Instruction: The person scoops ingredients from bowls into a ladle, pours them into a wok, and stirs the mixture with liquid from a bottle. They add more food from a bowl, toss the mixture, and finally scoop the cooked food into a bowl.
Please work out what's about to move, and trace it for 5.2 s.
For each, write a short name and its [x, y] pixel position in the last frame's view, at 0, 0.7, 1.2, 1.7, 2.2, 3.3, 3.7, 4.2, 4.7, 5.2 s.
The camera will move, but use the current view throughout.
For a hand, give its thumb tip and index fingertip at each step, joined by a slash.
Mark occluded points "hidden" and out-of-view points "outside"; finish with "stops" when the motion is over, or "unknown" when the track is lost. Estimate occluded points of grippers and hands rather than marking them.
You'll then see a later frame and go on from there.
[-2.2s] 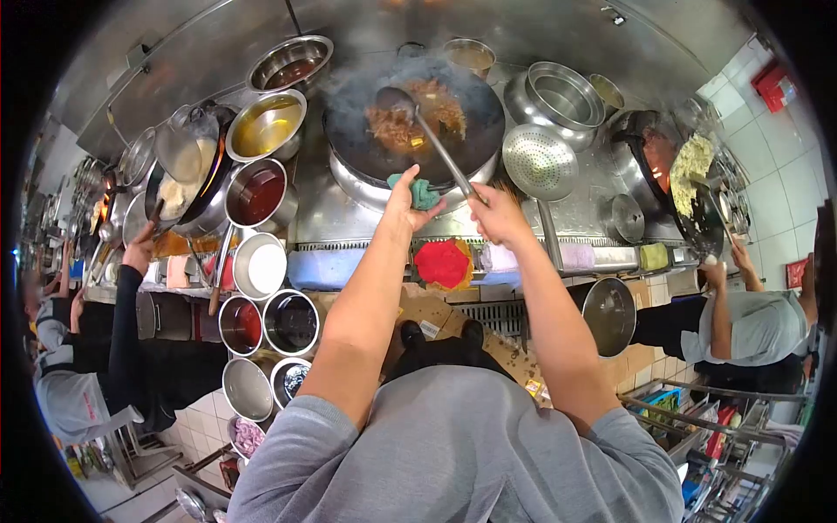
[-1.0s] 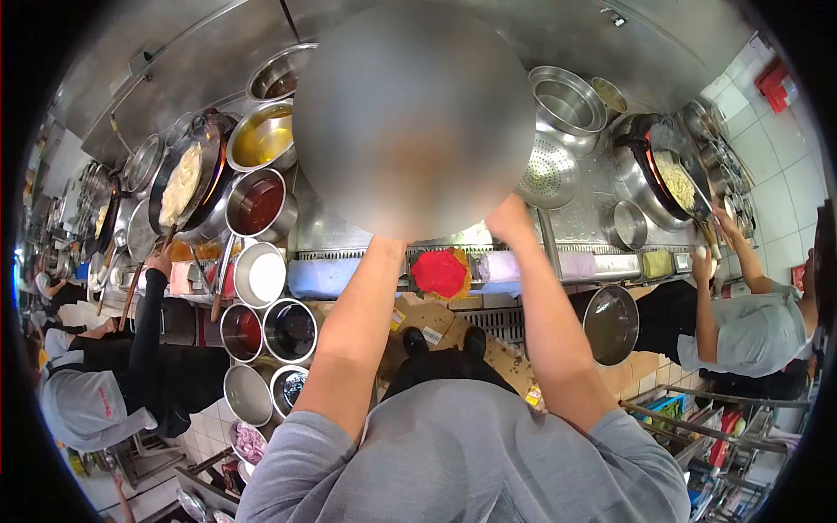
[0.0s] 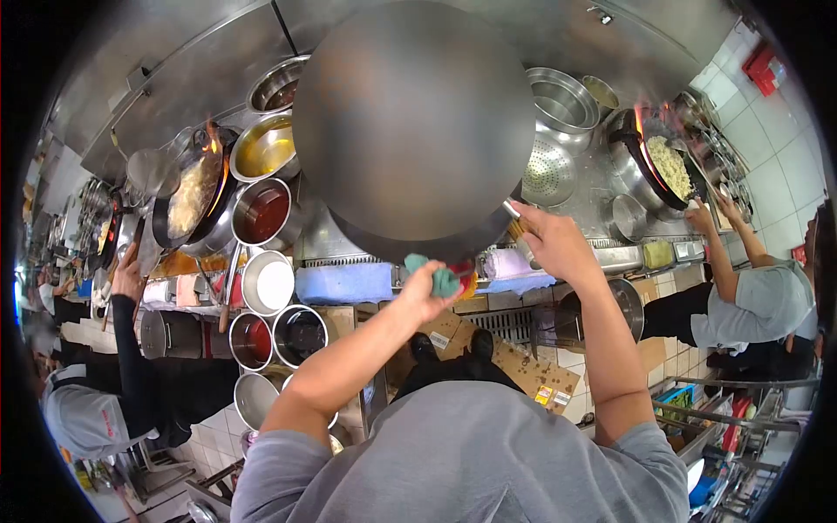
black wok: [421, 196] [425, 162] [414, 134] [418, 138] [418, 138] [415, 159] [412, 162] [412, 147] [410, 130] [413, 165]
long steel ladle with wooden grip: [510, 209] [465, 158] [499, 188] [481, 169] [486, 165] [456, 158] [476, 197] [467, 159] [491, 219] [456, 154]
green cloth: [438, 276] [438, 262] [418, 205] [386, 333] [388, 278] [430, 252] [433, 243] [437, 231] [426, 209] [426, 275]
left hand: [441, 249]/[444, 252] [440, 239]/[443, 244] [421, 185]/[425, 194] [395, 322]/[404, 314] [386, 260]/[401, 259] [433, 229]/[436, 232] [433, 214]/[441, 217] [436, 214]/[442, 218] [429, 197]/[432, 199] [432, 249]/[435, 252]
right hand: [530, 233]/[519, 203] [528, 227]/[518, 200] [560, 246]/[551, 214] [534, 209]/[525, 189] [530, 207]/[523, 190] [520, 224]/[512, 196] [557, 247]/[544, 216] [532, 226]/[527, 195] [568, 294]/[559, 254] [520, 224]/[511, 196]

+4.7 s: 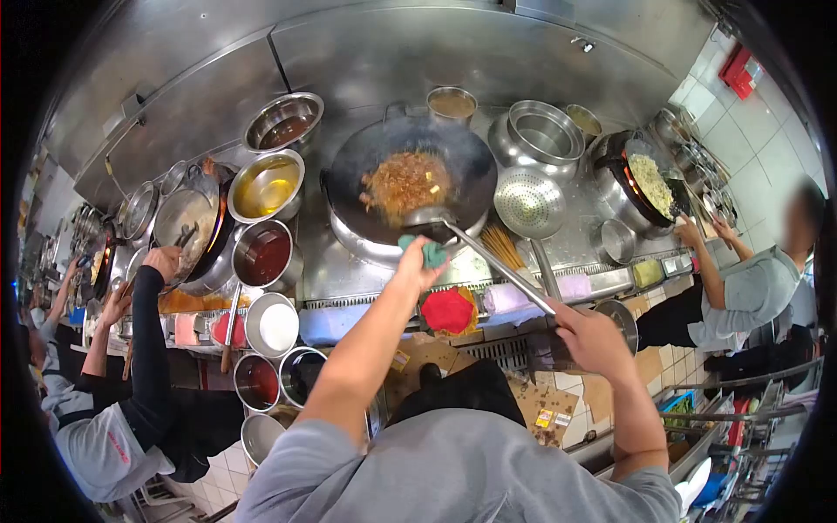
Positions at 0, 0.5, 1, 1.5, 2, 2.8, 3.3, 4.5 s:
black wok: [412, 175] [417, 212] [417, 191] [404, 183] [391, 182] [391, 182] [403, 183] [416, 200]
long steel ladle with wooden grip: [494, 261] [459, 200] [468, 227] [479, 222] [434, 177] [339, 183] [467, 179] [506, 245]
green cloth: [428, 251] [431, 314] [436, 258] [428, 248] [423, 348] [374, 362] [404, 285] [435, 275]
left hand: [430, 239]/[433, 241] [436, 290]/[438, 292] [434, 243]/[442, 250] [426, 230]/[431, 235] [430, 339]/[433, 333] [378, 355]/[382, 348] [394, 262]/[411, 268] [433, 252]/[438, 256]
right hand: [568, 325]/[559, 290] [521, 264]/[512, 238] [540, 273]/[527, 249] [510, 314]/[517, 304] [459, 231]/[464, 228] [384, 247]/[385, 221] [482, 231]/[484, 218] [589, 306]/[573, 268]

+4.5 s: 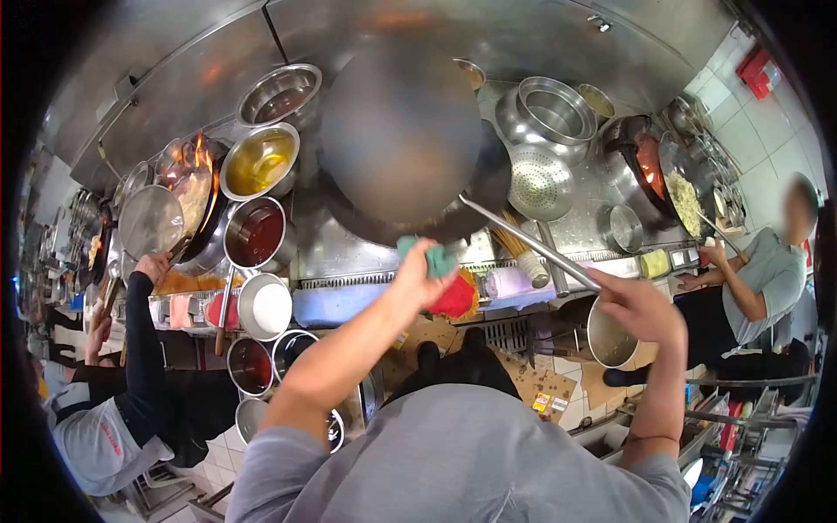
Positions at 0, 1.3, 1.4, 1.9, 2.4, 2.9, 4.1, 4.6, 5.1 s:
black wok: [416, 177] [419, 174] [419, 170] [438, 185] [433, 190] [445, 186] [605, 437] [596, 487] [578, 484]
long steel ladle with wooden grip: [513, 230] [490, 188] [493, 182] [498, 186] [483, 225] [476, 250] [604, 511] outside outside
green cloth: [434, 258] [441, 251] [444, 246] [453, 266] [432, 285] [431, 288] [504, 457] [552, 440] [547, 429]
left hand: [433, 233]/[439, 237] [441, 231]/[448, 234] [443, 225]/[450, 228] [455, 253]/[450, 251] [443, 262]/[444, 267] [441, 263]/[444, 269] [520, 450]/[515, 455] [556, 447]/[553, 444] [551, 440]/[545, 436]
right hand: [599, 303]/[585, 261] [562, 231]/[550, 203] [566, 226]/[556, 201] [540, 195]/[541, 203] [512, 263]/[508, 258] [489, 308]/[487, 306] outside outside outside

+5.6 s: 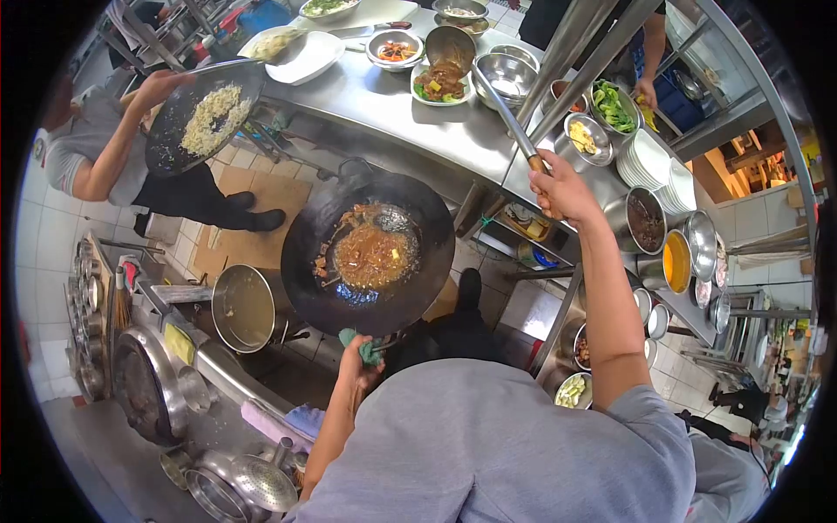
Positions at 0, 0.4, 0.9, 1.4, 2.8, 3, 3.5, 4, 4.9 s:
black wok: [368, 254] [376, 246] [382, 251] [379, 259] [371, 266] [375, 270] [359, 268] stops
long steel ladle with wooden grip: [502, 111] [502, 113] [479, 191] [388, 283] [411, 280] [377, 300] [401, 291] [396, 311] [447, 201]
green cloth: [365, 346] [373, 330] [373, 334] [365, 328] [351, 335] [367, 328] [334, 335] [346, 323] [349, 340]
left hand: [367, 333]/[370, 333] [375, 315]/[380, 318] [377, 319]/[380, 323] [369, 313]/[370, 317] [356, 323]/[356, 325] [371, 317]/[370, 319] [340, 321]/[339, 324] [351, 312]/[348, 313] [352, 325]/[356, 330]
right hand: [530, 172]/[532, 151] [526, 175]/[529, 154] [497, 272]/[501, 240] [426, 332]/[429, 305] [429, 326]/[432, 314] [420, 339]/[414, 335] [433, 334]/[429, 327] [432, 353]/[428, 339] [492, 272]/[485, 251]

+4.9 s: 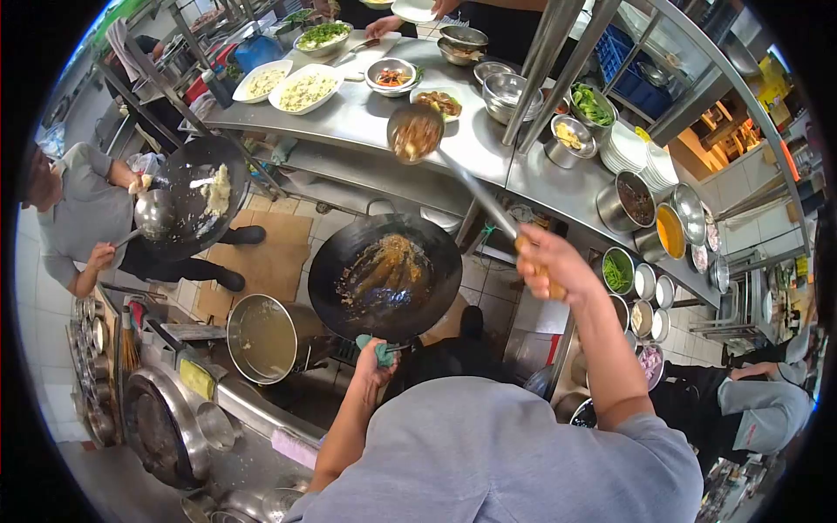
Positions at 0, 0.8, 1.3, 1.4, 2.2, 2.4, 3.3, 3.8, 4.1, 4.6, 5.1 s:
black wok: [385, 277] [384, 294] [388, 280] [389, 278] [393, 267] [394, 269] [393, 274] [369, 291] [375, 287] [377, 290] [365, 309]
long steel ladle with wooden grip: [473, 191] [490, 118] [487, 118] [484, 124] [422, 285] [441, 269] [425, 312] [431, 293] [390, 310] [486, 140] [513, 92]
green cloth: [379, 352] [383, 356] [384, 346] [384, 345] [386, 335] [385, 337] [390, 328] [348, 359] [371, 343] [410, 353] [429, 373]
left hand: [382, 337]/[385, 341] [383, 341]/[385, 346] [386, 329]/[387, 333] [387, 329]/[388, 333] [389, 322]/[390, 326] [388, 323]/[388, 326] [389, 315]/[389, 318] [353, 348]/[350, 348] [370, 332]/[368, 334] [401, 338]/[404, 341] [413, 362]/[416, 361]
right hand: [522, 245]/[511, 231] [516, 167]/[518, 148] [508, 182]/[514, 155] [503, 186]/[509, 162] [456, 326]/[455, 305] [468, 318]/[470, 295] [489, 345]/[470, 344] [462, 330]/[460, 316] [456, 328]/[451, 334] [547, 209]/[529, 186] [561, 155]/[554, 130]

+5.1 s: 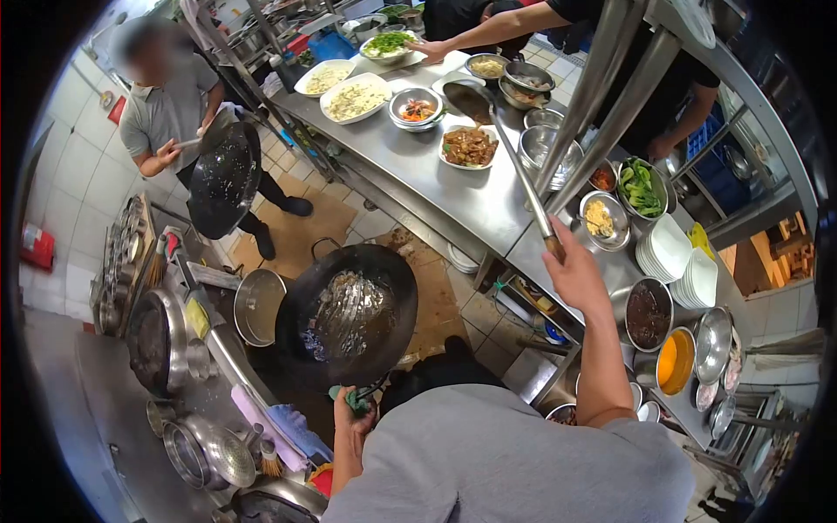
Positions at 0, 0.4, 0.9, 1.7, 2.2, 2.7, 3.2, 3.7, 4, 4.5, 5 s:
black wok: [347, 319] [306, 321] [224, 451] outside outside outside outside outside outside outside outside
long steel ladle with wooden grip: [515, 162] [511, 197] [317, 336] [207, 517] [217, 500] [204, 514] [176, 456] [176, 497] [209, 522] outside outside
green cloth: [353, 400] [324, 426] outside outside [400, 464] [324, 512] [326, 481] [333, 488] stops
left hand: [351, 384]/[356, 384] [313, 411]/[322, 410] [277, 514]/[283, 509] outside [390, 476]/[391, 471] [313, 514]/[319, 517] [331, 483]/[320, 496] outside outside [291, 519]/outside [289, 520]/outside
right hand: [547, 252]/[554, 218] [516, 265]/[517, 249] [402, 362]/[385, 369] [205, 489]/[201, 489] [213, 483]/[213, 478] [210, 498]/[213, 495] [187, 450]/[185, 447] [163, 487]/[175, 493] [184, 502]/[202, 510] [249, 510]/[266, 517] [262, 522]/[274, 522]

